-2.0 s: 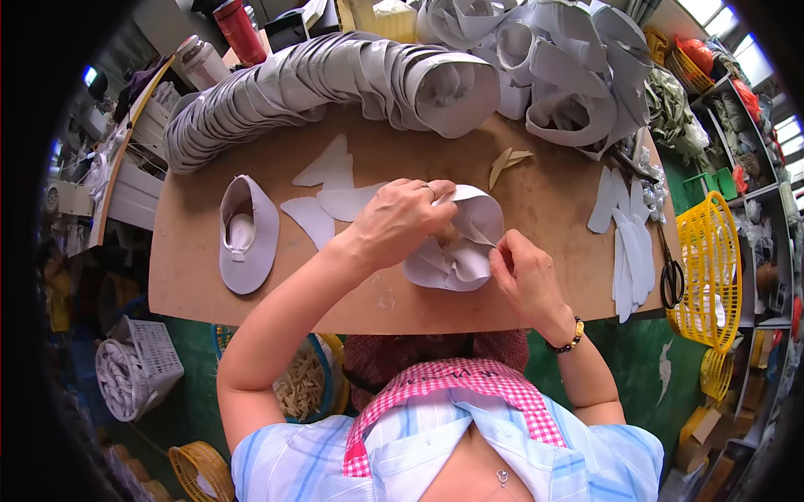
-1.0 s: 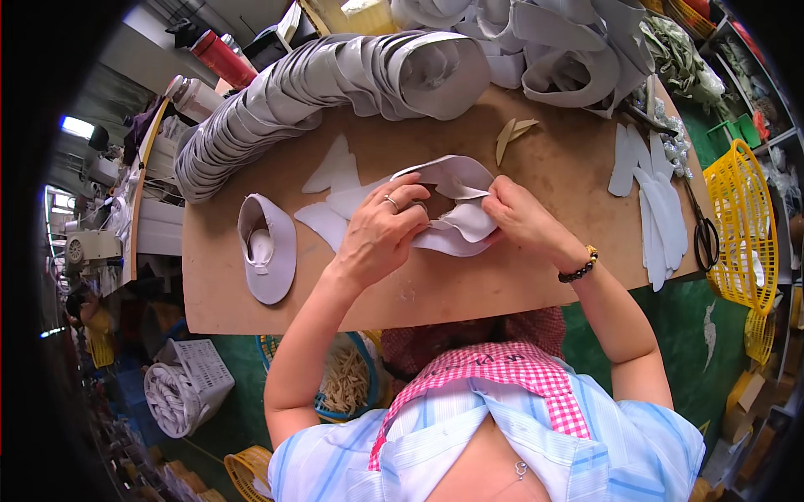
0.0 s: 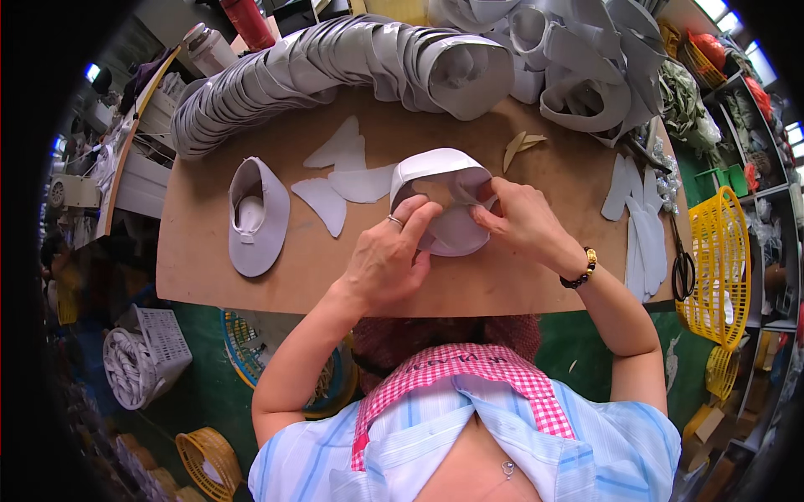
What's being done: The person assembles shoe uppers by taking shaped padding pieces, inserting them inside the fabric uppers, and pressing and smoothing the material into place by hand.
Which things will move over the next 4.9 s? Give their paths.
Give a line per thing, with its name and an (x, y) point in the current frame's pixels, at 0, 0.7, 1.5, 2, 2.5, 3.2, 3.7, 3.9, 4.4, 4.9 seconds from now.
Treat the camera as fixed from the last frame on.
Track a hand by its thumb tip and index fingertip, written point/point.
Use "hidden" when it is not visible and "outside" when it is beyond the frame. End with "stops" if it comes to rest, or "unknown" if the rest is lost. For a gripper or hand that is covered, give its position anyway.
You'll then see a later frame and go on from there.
white shoe upper with beaded bow: (442, 202) (449, 200) (457, 206) (450, 205) (448, 206) (453, 210) (412, 203) (416, 213) (420, 215) (420, 218)
left hand: (427, 251)/(434, 226) (434, 239)/(433, 214) (440, 241)/(446, 217) (439, 243)/(449, 220) (431, 247)/(448, 221) (396, 225)/(418, 210) (385, 239)/(389, 205) (384, 252)/(385, 225) (384, 254)/(381, 236) (372, 260)/(369, 240)
right hand: (481, 211)/(486, 198) (486, 202)/(486, 207) (494, 209)/(505, 204) (483, 217)/(502, 214) (483, 222)/(496, 214) (461, 257)/(464, 247) (438, 257)/(429, 239) (431, 274)/(421, 255) (437, 265)/(419, 237) (405, 296)/(405, 267)

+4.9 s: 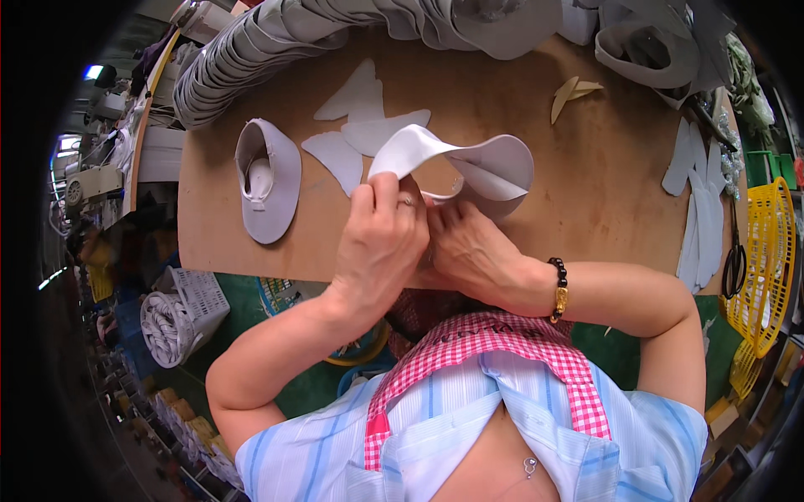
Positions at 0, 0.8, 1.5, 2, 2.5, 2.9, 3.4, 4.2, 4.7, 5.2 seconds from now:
white shoe upper with beaded bow: (452, 171) (426, 168) (389, 168) (368, 159) (429, 182) (412, 202) (416, 206) (421, 222) (409, 218) (401, 217)
left hand: (394, 220)/(391, 197) (363, 227)/(369, 205) (344, 243)/(361, 221) (379, 239)/(386, 225) (405, 251)/(421, 221) (413, 265)/(420, 234) (411, 247)/(410, 219) (410, 273)/(409, 241) (408, 266)/(402, 232) (371, 274)/(377, 250)
right hand: (433, 259)/(434, 225) (416, 262)/(405, 200) (405, 251)/(384, 200) (426, 225)/(418, 210) (493, 220)/(485, 209) (451, 222)/(447, 202) (468, 234)/(450, 214) (469, 252)/(439, 226) (436, 267)/(427, 236) (432, 272)/(408, 240)

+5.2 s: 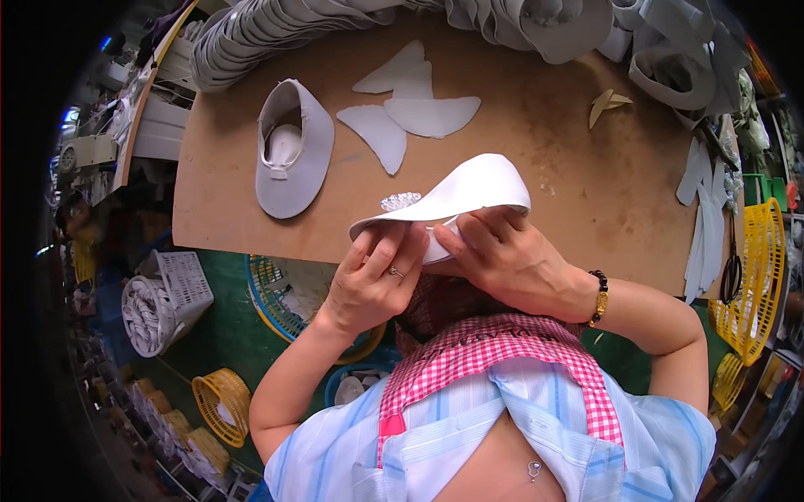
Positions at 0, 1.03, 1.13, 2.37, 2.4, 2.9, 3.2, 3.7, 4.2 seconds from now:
white shoe upper with beaded bow: (442, 203) (435, 187) (438, 196) (560, 176) (561, 170) (510, 141) (531, 144) (545, 118) (536, 140)
left hand: (403, 263)/(413, 237) (411, 256)/(407, 215) (408, 253)/(404, 214) (505, 219)/(513, 180) (500, 207)/(501, 162) (491, 145)/(496, 120) (489, 131)/(496, 108) (527, 254)/(534, 202) (498, 152)/(510, 150)
right hand: (468, 264)/(449, 228) (459, 286)/(431, 222) (472, 289)/(439, 230) (650, 238)/(665, 198) (661, 239)/(668, 194) (528, 203)/(534, 185) (549, 231)/(565, 216) (562, 252)/(576, 233) (524, 225)/(547, 222)

